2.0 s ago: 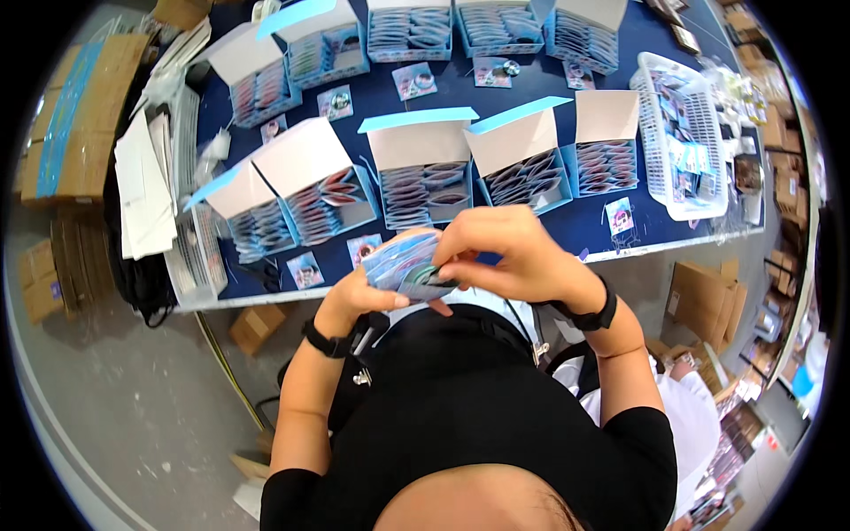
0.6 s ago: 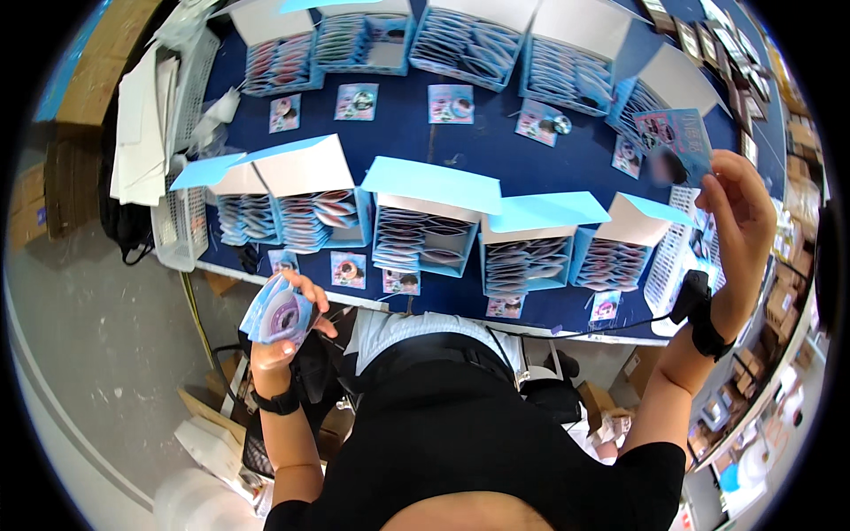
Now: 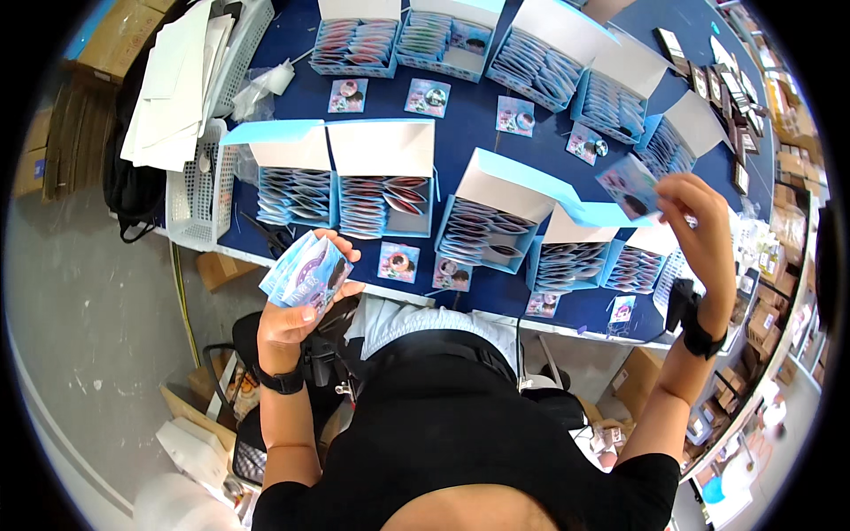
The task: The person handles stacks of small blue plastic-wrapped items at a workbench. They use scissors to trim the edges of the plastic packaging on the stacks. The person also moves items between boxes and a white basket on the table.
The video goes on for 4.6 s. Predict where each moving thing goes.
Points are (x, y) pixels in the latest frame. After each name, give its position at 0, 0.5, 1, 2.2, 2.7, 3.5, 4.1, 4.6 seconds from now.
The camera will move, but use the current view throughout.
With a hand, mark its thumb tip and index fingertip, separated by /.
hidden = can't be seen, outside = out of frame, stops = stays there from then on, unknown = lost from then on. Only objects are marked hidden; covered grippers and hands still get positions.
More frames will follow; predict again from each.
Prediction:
small stack of opened blue packets: (307, 273) (210, 283) (184, 257) (264, 278) (263, 292) (286, 327) (319, 310) (372, 339)
blue packet with green insert: (631, 187) (476, 40) (483, 44) hidden hidden hidden hidden hidden
blue packet with purple insert: hidden hidden hidden hidden hidden hidden (330, 334) (440, 340)
left hand: (313, 312)/(328, 228) (214, 324)/(232, 253) (191, 291)/(200, 230) (263, 338)/(301, 254) (250, 342)/(318, 276) (262, 364)/(334, 340) (295, 355)/(371, 304) (357, 382)/(413, 323)
right hand: (664, 203)/(664, 194) (503, 42)/(493, 35) (500, 55)/(490, 44) (307, 318)/(291, 305) (301, 323)/(279, 323) (301, 361)/(289, 352) (346, 348)/(345, 341) (461, 354)/(461, 353)

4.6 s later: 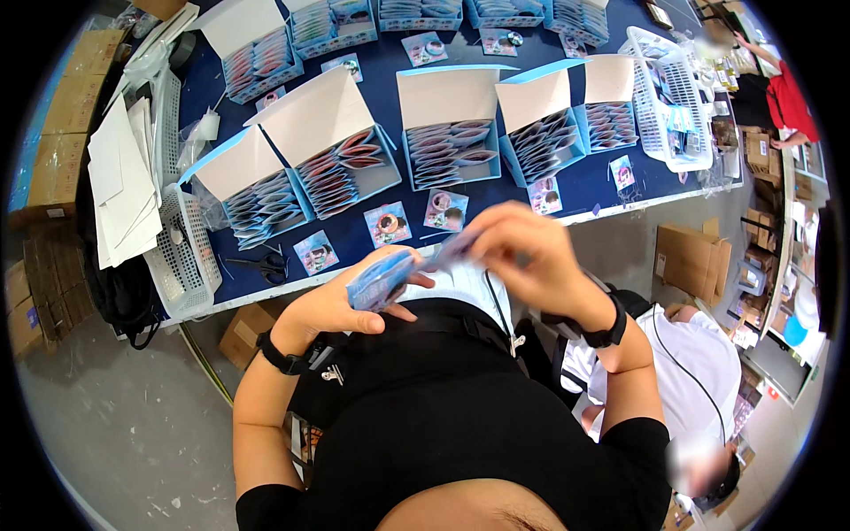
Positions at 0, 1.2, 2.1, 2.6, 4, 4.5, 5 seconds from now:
small stack of opened blue packets: (381, 281) (388, 256) (474, 304) (472, 312) (332, 311) (353, 297) (441, 285)
blue printed packet: hidden hidden (490, 312) (493, 330) (553, 141) (571, 138) hidden
left hand: (382, 331)/(419, 253) (394, 282)/(402, 223) (471, 357)/(500, 267) (474, 370)/(500, 281) (349, 342)/(337, 275) (389, 320)/(375, 272) (456, 306)/(455, 271)
right hand: (481, 256)/(479, 252) (475, 186)/(474, 174) (542, 298)/(516, 306) (526, 323)/(524, 328) (564, 149)/(557, 145) (580, 159)/(573, 146) (485, 302)/(472, 301)

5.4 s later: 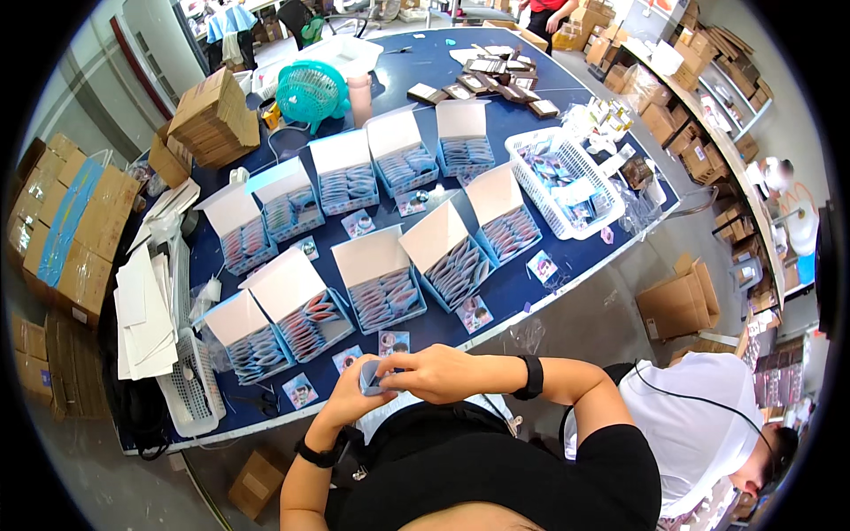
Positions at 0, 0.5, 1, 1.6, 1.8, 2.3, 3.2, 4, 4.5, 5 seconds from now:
small stack of opened blue packets: (372, 378) (377, 373) (390, 377) (390, 386) (395, 384) (405, 399) (406, 411) (378, 396) (340, 366) (311, 345)
left hand: (398, 397)/(388, 371) (400, 395)/(393, 364) (408, 396)/(405, 356) (401, 421)/(418, 369) (404, 422)/(421, 372) (409, 431)/(424, 389) (416, 437)/(424, 399) (392, 414)/(402, 393) (352, 385)/(365, 365) (327, 373)/(337, 343)
right hand: (410, 386)/(391, 386) (407, 384)/(392, 381) (424, 384)/(409, 383) (421, 368)/(411, 373) (421, 372)/(417, 369) (435, 397)/(424, 391) (424, 400)/(408, 397) (394, 393)/(386, 385) (347, 351)/(341, 342) (317, 337)/(310, 327)

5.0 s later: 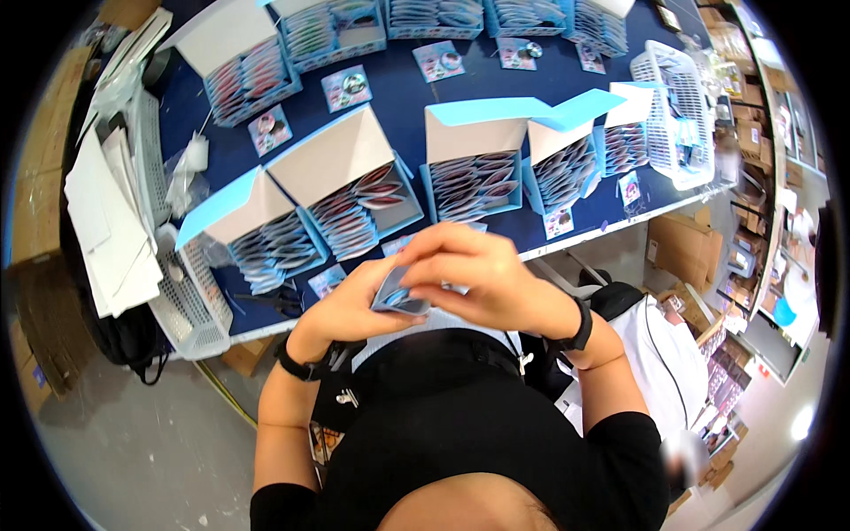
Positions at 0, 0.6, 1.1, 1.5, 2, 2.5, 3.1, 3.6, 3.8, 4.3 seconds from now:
small stack of opened blue packets: (400, 292) (519, 232) (603, 28) (530, 13) (523, 11) hidden hidden hidden hidden hidden
left hand: (419, 326)/(431, 278) (485, 339)/(492, 246) (402, 315)/(369, 272) (401, 370)/(367, 342) (390, 362)/(361, 334) (337, 344)/(323, 303) (396, 301)/(373, 253) (510, 294)/(479, 257) (531, 288)/(501, 251) (527, 286)/(500, 252)
right hand: (420, 292)/(413, 282) (544, 272)/(542, 261) (618, 25)/(617, 22) (546, 10)/(541, 8) (546, 10)/(536, 5) (647, 130)/(644, 108) (677, 174)/(683, 158) (659, 161)/(670, 117) (654, 165)/(664, 114) (650, 138)/(656, 97)

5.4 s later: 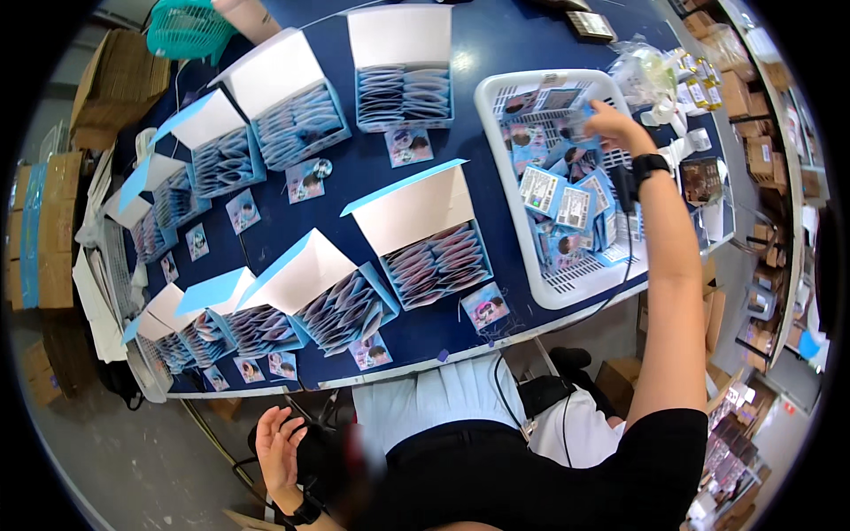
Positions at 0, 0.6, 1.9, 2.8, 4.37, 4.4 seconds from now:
thick stack of blue and pink packets: (580, 126) (620, 118) (201, 487) (160, 456) (120, 433) (120, 434)
left hand: (278, 432)/(273, 407) (314, 434)/(310, 414) (180, 468)/(204, 469) (161, 473)/(166, 445) (113, 443)/(125, 412) (112, 442)/(125, 413)
right hand: (585, 134)/(584, 110) (621, 125)/(622, 107) (206, 491)/(195, 500) (177, 480)/(158, 465) (133, 440)/(108, 427) (133, 441)/(108, 428)

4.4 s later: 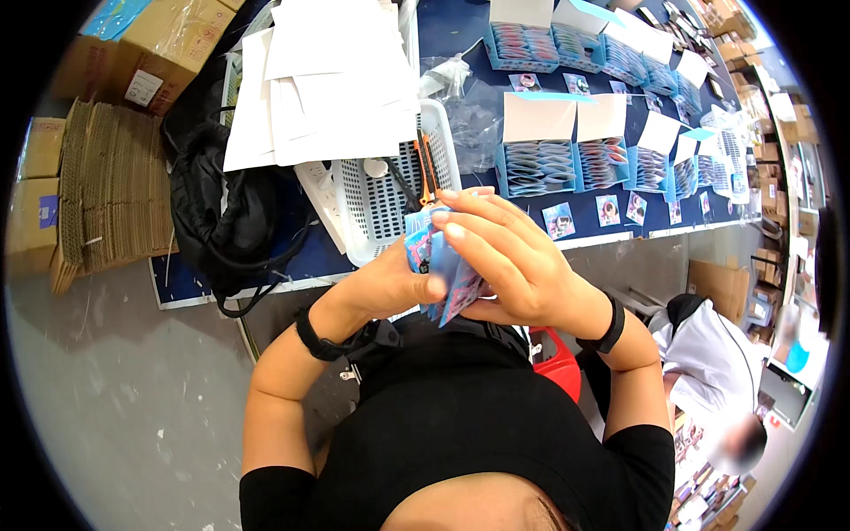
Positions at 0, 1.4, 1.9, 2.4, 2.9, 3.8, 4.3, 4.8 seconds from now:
thick stack of blue and pink packets: (442, 267) (498, 249) (494, 279) (479, 283) (464, 258) (460, 233) (493, 250) (492, 246)
left hand: (439, 283)/(483, 207) (488, 315)/(505, 217) (498, 329)/(524, 274) (485, 329)/(506, 272) (464, 314)/(476, 206) (471, 284)/(472, 182) (488, 303)/(502, 189) (495, 295)/(501, 199)
right hand: (460, 295)/(446, 221) (488, 281)/(569, 182) (478, 310)/(508, 230) (464, 300)/(465, 265) (462, 335)/(504, 216) (455, 277)/(491, 191) (486, 294)/(532, 213) (494, 287)/(537, 216)

